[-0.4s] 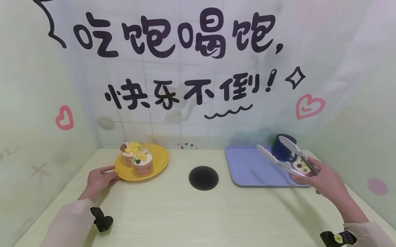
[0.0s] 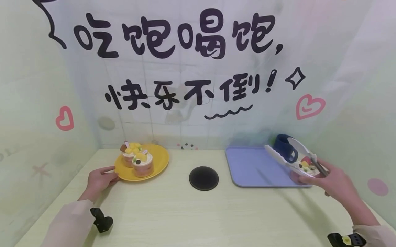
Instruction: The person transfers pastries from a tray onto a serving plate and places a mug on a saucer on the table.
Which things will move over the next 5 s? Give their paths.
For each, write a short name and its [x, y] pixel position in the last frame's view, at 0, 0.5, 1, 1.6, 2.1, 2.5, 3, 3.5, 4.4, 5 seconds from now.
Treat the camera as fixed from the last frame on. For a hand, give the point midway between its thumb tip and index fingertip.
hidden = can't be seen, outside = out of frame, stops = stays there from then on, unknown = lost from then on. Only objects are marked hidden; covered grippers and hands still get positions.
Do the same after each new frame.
white and grey serving tongs: [303, 165] [313, 167] [319, 175] [324, 177] [322, 183] [320, 186] [319, 187] [320, 188] [316, 186] [313, 185]
strawberry-topped cupcake: [303, 171] [303, 171] [303, 171] [303, 171] [303, 171] [303, 171] [302, 170] [302, 170] [298, 169] [294, 168]
right hand: [303, 167] [312, 171] [320, 177] [326, 179] [326, 186] [322, 189] [321, 192] [322, 193] unknown

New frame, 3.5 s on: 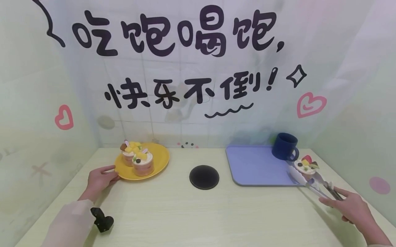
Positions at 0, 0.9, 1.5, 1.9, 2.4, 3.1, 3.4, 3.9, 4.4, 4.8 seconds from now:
white and grey serving tongs: [321, 187] [317, 185] [315, 184] [309, 182] [301, 178] [287, 172] [282, 170] [273, 167] [266, 164] [260, 161]
strawberry-topped cupcake: [304, 169] [299, 168] [296, 167] [291, 165] [283, 161] [269, 156] [264, 155] [256, 152] [249, 149] [244, 147]

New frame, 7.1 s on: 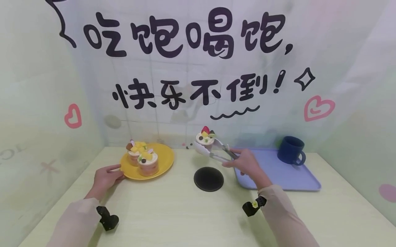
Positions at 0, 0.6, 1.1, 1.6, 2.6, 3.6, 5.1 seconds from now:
white and grey serving tongs: [220, 153] [209, 150] [202, 150] [195, 150] [184, 150] [178, 153] [175, 155]
strawberry-topped cupcake: [205, 140] [194, 138] [187, 139] [180, 140] [168, 141] [164, 144] [161, 146]
right hand: [220, 156] [209, 153] [202, 153] [195, 153] [184, 153] [176, 157] [173, 157]

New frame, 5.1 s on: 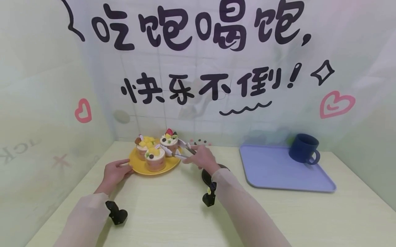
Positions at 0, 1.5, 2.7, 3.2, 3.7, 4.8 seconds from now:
white and grey serving tongs: [183, 152] [185, 152] [191, 150] [197, 148] [206, 146] [221, 148]
right hand: [181, 154] [183, 155] [190, 152] [195, 150] [205, 149] [222, 151]

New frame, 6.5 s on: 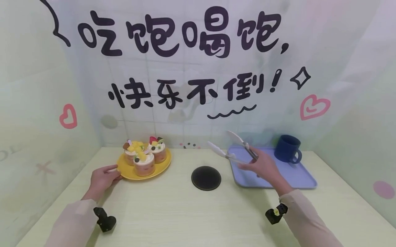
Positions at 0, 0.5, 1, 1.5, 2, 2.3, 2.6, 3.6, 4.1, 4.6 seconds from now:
white and grey serving tongs: [239, 152] [247, 155] [258, 159] [269, 164] [278, 169] [282, 171] [284, 174] [283, 181] [284, 183] [284, 184]
right hand: [238, 154] [246, 158] [257, 161] [268, 167] [276, 172] [278, 174] [281, 178] [281, 183] [283, 187] [285, 186]

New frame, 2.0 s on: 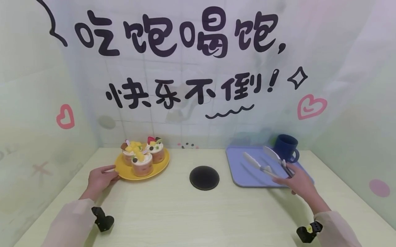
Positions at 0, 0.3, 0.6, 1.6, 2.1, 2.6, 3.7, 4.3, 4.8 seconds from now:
white and grey serving tongs: [276, 168] [280, 171] [282, 173] [281, 180] [282, 182] stops
right hand: [273, 171] [276, 173] [278, 177] [279, 182] [280, 186] [282, 186] [295, 170] [292, 158] [289, 153]

